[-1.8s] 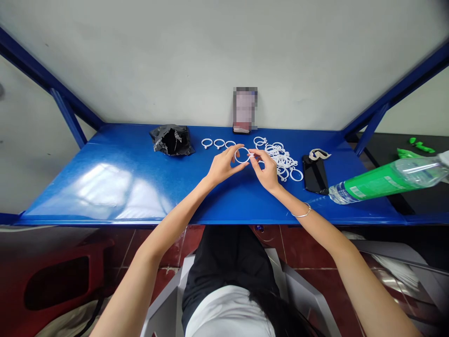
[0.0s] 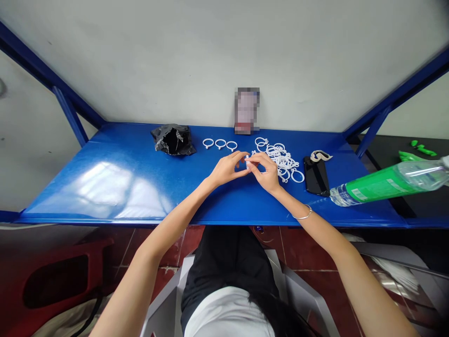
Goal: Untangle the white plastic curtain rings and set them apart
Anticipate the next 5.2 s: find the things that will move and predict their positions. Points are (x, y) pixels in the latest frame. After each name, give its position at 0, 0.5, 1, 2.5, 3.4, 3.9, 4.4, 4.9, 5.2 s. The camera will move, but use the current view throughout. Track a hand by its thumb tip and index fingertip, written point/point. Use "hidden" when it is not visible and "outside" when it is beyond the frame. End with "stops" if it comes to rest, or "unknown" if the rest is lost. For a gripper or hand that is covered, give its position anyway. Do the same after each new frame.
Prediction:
right hand: (249, 163)/(244, 163) (252, 162)/(248, 161) (253, 161)/(249, 161) (254, 158)/(251, 155) (253, 158)/(251, 156) (253, 158)/(251, 159) (253, 158)/(252, 155) (253, 159)/(253, 161) (254, 159)/(254, 163)

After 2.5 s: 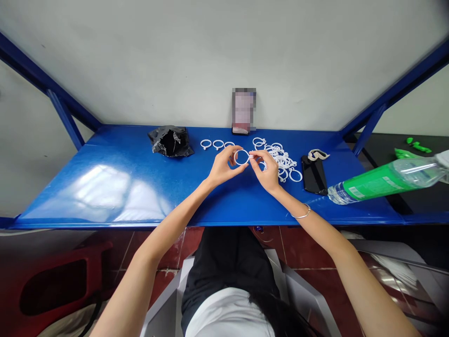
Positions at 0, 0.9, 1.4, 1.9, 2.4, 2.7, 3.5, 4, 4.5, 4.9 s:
right hand: (251, 158)/(248, 155) (251, 158)/(248, 156) (251, 158)/(249, 159) (250, 159)/(249, 156) (251, 159)/(251, 162) (251, 159)/(252, 164) (251, 158)/(250, 157) stops

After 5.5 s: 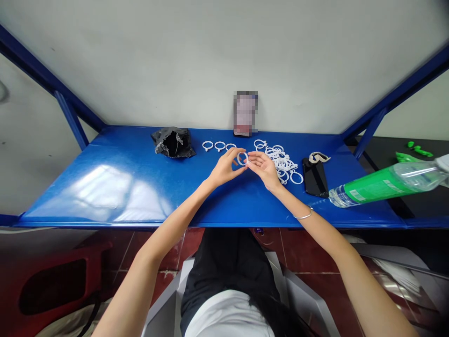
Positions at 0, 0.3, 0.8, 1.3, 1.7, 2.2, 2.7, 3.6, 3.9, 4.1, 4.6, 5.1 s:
white plastic curtain ring: (243, 158) (244, 156) (245, 156) (240, 158) (222, 155) (203, 157) stops
white plastic curtain ring: hidden hidden hidden hidden hidden (253, 160) (247, 166) (244, 163) (245, 165) (244, 166) stops
left hand: (247, 166)/(247, 153) (245, 158)/(245, 149) (243, 159)/(245, 148) (239, 159)/(241, 151) (219, 156)/(224, 150) (194, 155)/(200, 150) (226, 155)/(230, 152) (243, 157)/(243, 158) (246, 159)/(243, 160) (246, 159)/(243, 161) (248, 163)/(246, 165) (247, 161)/(245, 159)
right hand: (247, 163)/(248, 154) (248, 164)/(245, 158) (247, 165)/(242, 159) (245, 168)/(240, 157) (248, 169)/(245, 157) (249, 169)/(246, 159) (247, 170)/(239, 164) (244, 167)/(241, 155) (241, 169)/(240, 156) (239, 171)/(239, 159) (238, 173)/(244, 167) (243, 164)/(246, 166)

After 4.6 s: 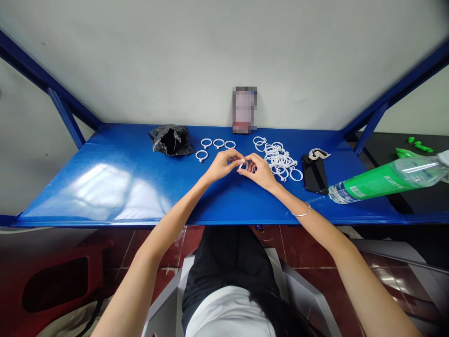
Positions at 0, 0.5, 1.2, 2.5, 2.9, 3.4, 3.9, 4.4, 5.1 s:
left hand: (247, 160)/(245, 162) (245, 158)/(244, 157) (242, 155)/(242, 154) stops
right hand: (237, 170)/(243, 165) (242, 162)/(245, 163) (247, 158)/(247, 154) (249, 156)/(248, 155) (250, 156)/(247, 156) (251, 157)/(250, 158) (250, 157)/(250, 159) (249, 158)/(248, 155) (249, 158)/(247, 155)

